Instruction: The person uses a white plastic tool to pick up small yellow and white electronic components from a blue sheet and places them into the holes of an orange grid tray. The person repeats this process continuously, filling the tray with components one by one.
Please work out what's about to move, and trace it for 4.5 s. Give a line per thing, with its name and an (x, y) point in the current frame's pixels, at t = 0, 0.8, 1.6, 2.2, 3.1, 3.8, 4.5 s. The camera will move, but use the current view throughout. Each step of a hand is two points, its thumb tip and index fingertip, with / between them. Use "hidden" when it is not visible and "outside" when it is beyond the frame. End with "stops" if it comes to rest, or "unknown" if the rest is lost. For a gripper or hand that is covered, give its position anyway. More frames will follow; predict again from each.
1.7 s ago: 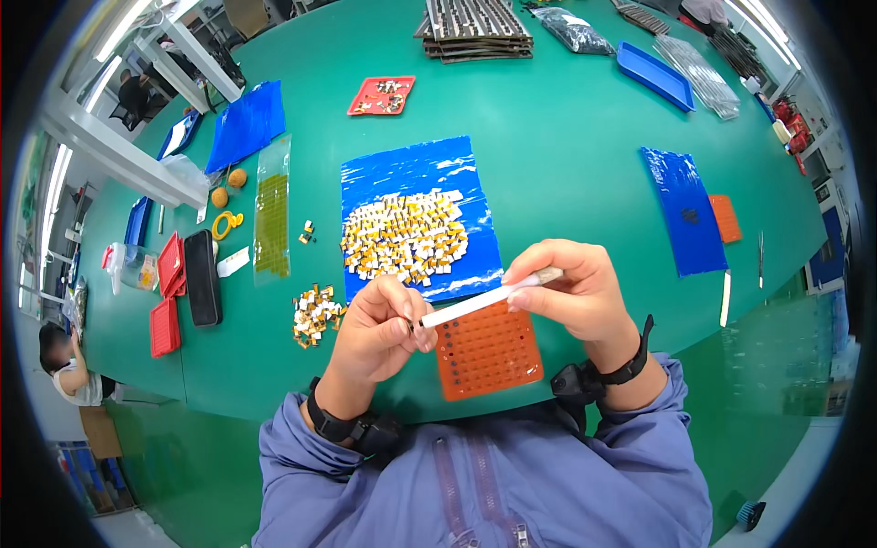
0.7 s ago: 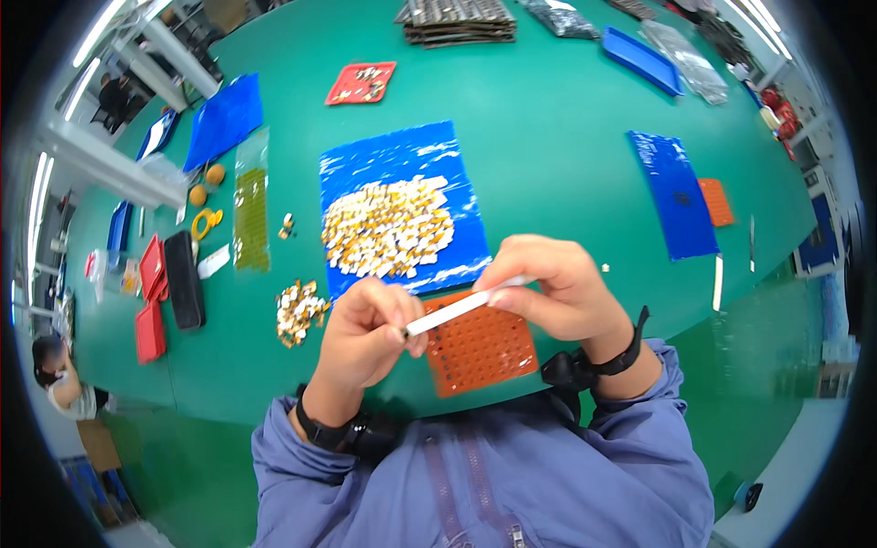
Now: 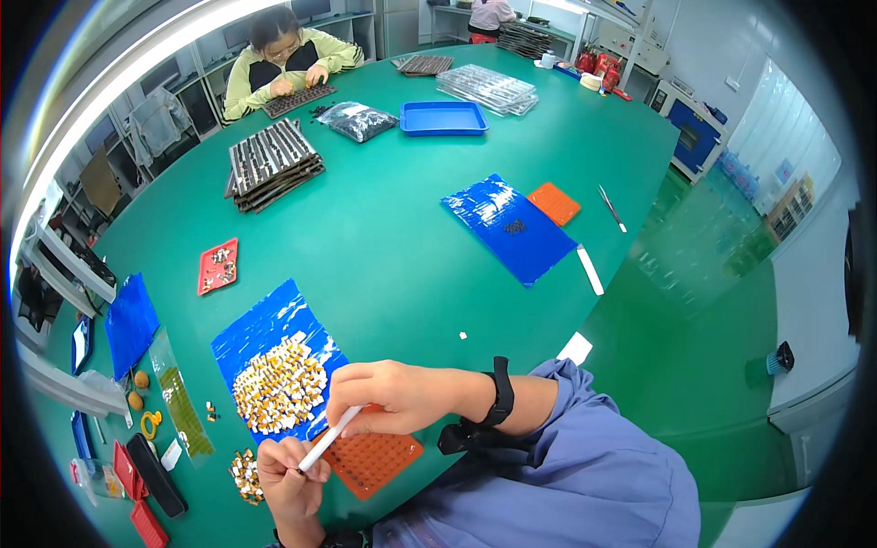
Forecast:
white plastic pen-shaped tool: (337, 429) (338, 430) (350, 370) (329, 419) (334, 420) (332, 425) (332, 428)
small yellow and white component: hidden hidden hidden (307, 412) (299, 462) stops
left hand: (289, 468)/(289, 463) (293, 457)/(292, 457) (286, 433)/(277, 427) (309, 422)/(300, 421) (283, 464)/(287, 460) stops
right hand: (348, 431)/(344, 426) (353, 424)/(348, 419) (361, 374)/(359, 368) (323, 431)/(336, 415) (349, 416)/(339, 405) stops

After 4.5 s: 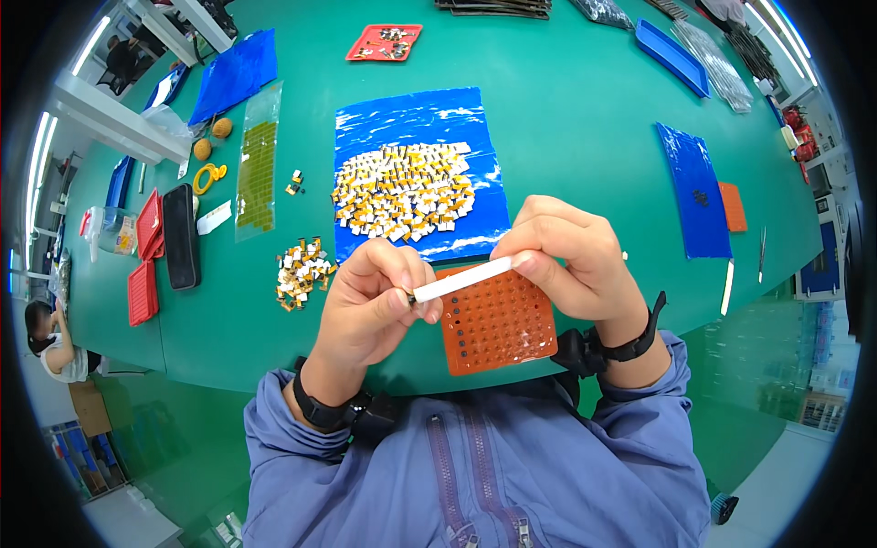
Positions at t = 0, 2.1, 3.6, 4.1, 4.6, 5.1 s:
white plastic pen-shaped tool: (485, 271) (562, 206) (566, 200) (568, 196) (574, 217) (548, 228)
small yellow and white component: hidden hidden hidden hidden (444, 227) (458, 245)
left hand: (397, 291)/(395, 285) (311, 275)/(307, 259) (294, 306)/(291, 283) (423, 227)/(411, 216) (437, 233)/(425, 227) (441, 247)/(438, 242)
right hand: (508, 270)/(506, 251) (566, 189)/(566, 185) (580, 172)/(572, 171) (584, 172)/(575, 169) (591, 193)/(584, 191) (563, 225)/(564, 212)

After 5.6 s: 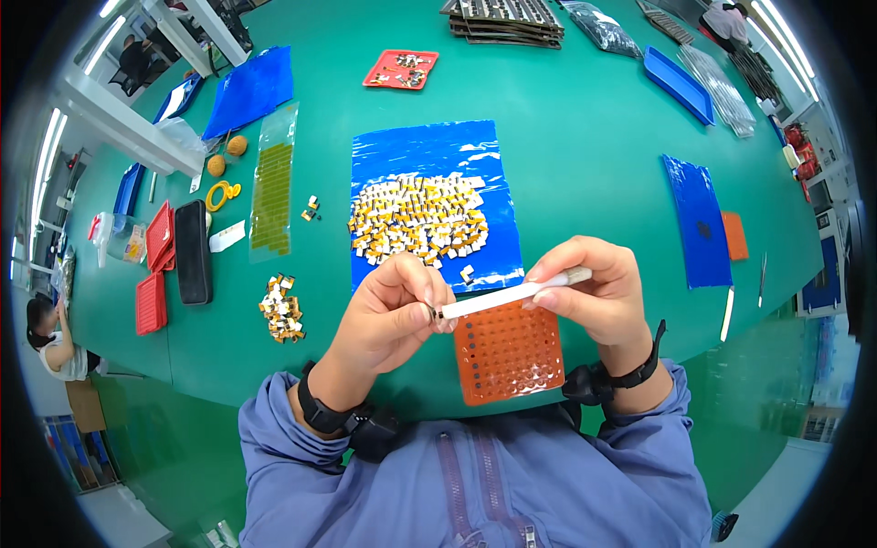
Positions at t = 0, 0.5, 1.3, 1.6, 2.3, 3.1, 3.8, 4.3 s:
white plastic pen-shaped tool: (515, 293) (515, 298) (529, 312) (528, 307) (533, 267) (545, 262) (544, 256) (544, 250)
small yellow and white component: (436, 314) (440, 325) (465, 333) (460, 326) (406, 264) (285, 343) hidden hidden
left hand: (423, 307)/(417, 301) (433, 327)/(429, 316) (454, 334)/(446, 321) (452, 331)/(445, 320) (395, 270)/(390, 263) (278, 337)/(279, 329) (286, 333)/(282, 319) (285, 328)/(278, 319)
right hand: (537, 297)/(535, 280) (537, 299)/(536, 284) (537, 311)/(542, 294) (534, 307)/(535, 291) (540, 274)/(541, 258) (551, 266)/(556, 259) (556, 260)/(557, 252) (559, 255)/(559, 247)

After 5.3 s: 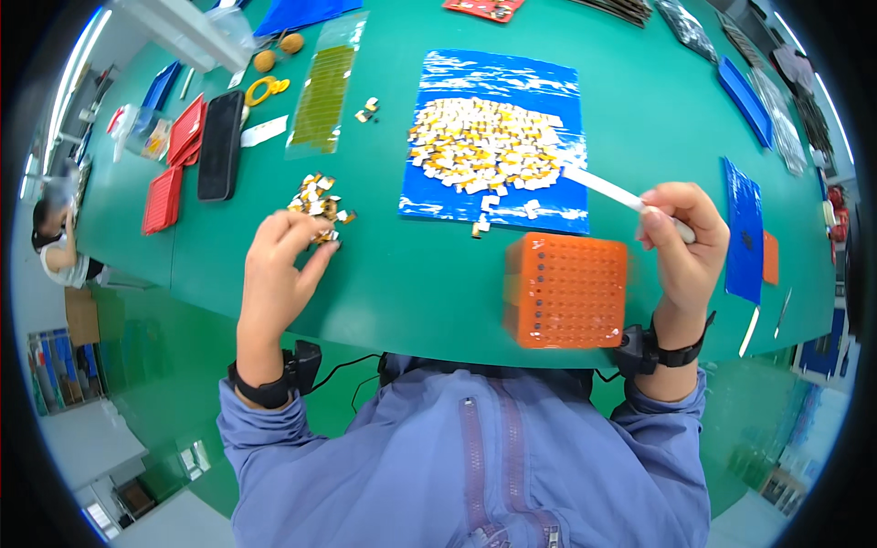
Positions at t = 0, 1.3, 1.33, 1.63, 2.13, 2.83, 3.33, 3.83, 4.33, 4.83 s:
white plastic pen-shaped tool: (630, 200) (576, 226) (576, 226) (625, 230) (615, 236) (606, 242) (605, 246) (599, 248) (598, 251) (595, 255)
small yellow and white component: hidden (481, 235) (482, 235) (515, 233) (529, 242) (529, 254) (524, 257) (526, 257) (527, 262) (525, 266)
left hand: (321, 242)/(319, 227) (482, 230)/(477, 222) (484, 228)/(478, 221) (517, 215)/(510, 211) (518, 235)/(510, 226) (524, 251)/(514, 237) (518, 253)/(508, 240) (518, 253)/(508, 240) (521, 261)/(510, 243) (520, 268)/(509, 246)
right hand: (645, 209)/(648, 200) (558, 239)/(585, 235) (557, 240)/(585, 236) (609, 240)/(622, 222) (634, 247)/(636, 227) (629, 241)/(623, 228) (624, 249)/(627, 236) (624, 255)/(623, 239) (616, 254)/(622, 237) (616, 260)/(619, 248)

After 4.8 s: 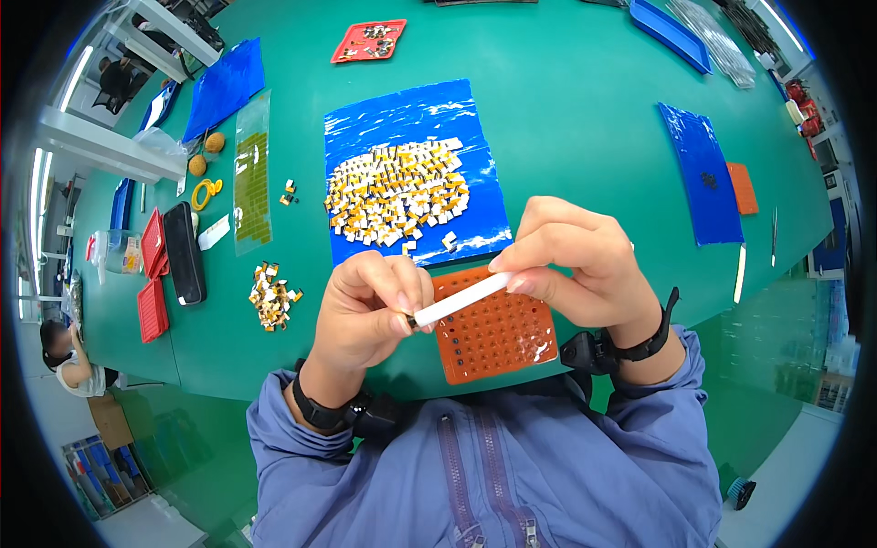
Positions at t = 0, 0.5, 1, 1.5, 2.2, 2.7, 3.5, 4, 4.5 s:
white plastic pen-shaped tool: (486, 286) (492, 297) (508, 255) (472, 293) (526, 217) (514, 206) (487, 234) (479, 257) (478, 272)
small yellow and white component: (411, 322) (416, 325) (393, 255) (393, 228) hidden hidden hidden hidden hidden
small yellow and white component: hidden hidden hidden hidden hidden hidden (396, 267) (395, 293) (400, 307)
left hand: (404, 326)/(392, 308) (414, 332)/(398, 313) (383, 255)/(371, 249) (378, 231)/(378, 221) (272, 280)/(265, 272) (406, 250)/(400, 239) (374, 267)/(379, 261) (381, 294)/(380, 284) (388, 304)/(385, 295)
right hand: (512, 284)/(511, 271) (513, 288)/(508, 285) (518, 262)/(524, 248) (449, 312)/(473, 293) (539, 205)/(533, 195) (529, 190)/(527, 178) (512, 241)/(504, 222) (506, 257)/(497, 243) (500, 264)/(496, 249)

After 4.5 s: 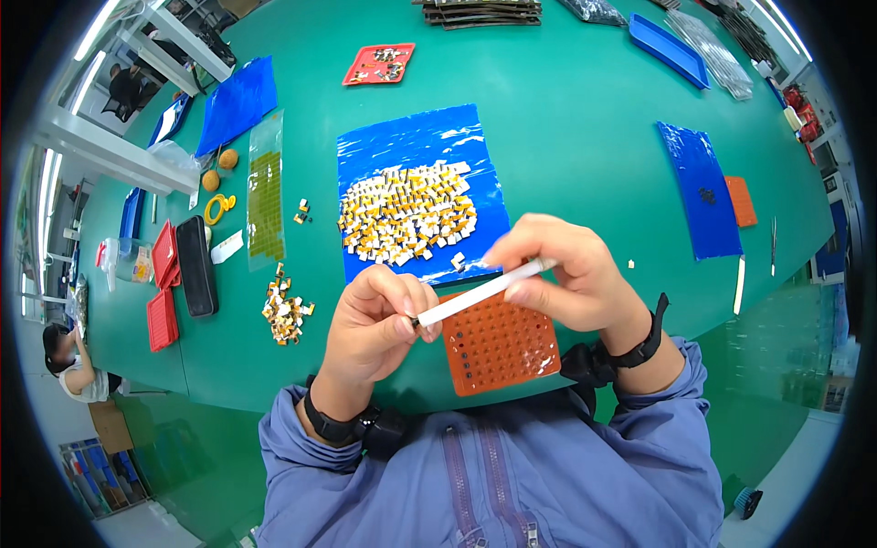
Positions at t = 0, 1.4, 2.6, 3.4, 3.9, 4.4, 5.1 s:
white plastic pen-shaped tool: (486, 290) (484, 300) (479, 323) (573, 188) (558, 197) (519, 253) (490, 282)
small yellow and white component: (414, 322) (413, 328) (428, 270) hidden hidden hidden hidden
left hand: (403, 319)/(400, 311) (407, 329)/(398, 320) (414, 269)/(411, 264) (361, 288)/(358, 275) (455, 262)/(445, 251) (395, 294)/(393, 291) (397, 310)/(393, 303)
right hand: (507, 283)/(503, 269) (510, 296)/(507, 281) (458, 346)/(476, 320) (588, 164)/(578, 167) (566, 175)/(561, 178) (543, 254)/(536, 236) (518, 284)/(510, 266)

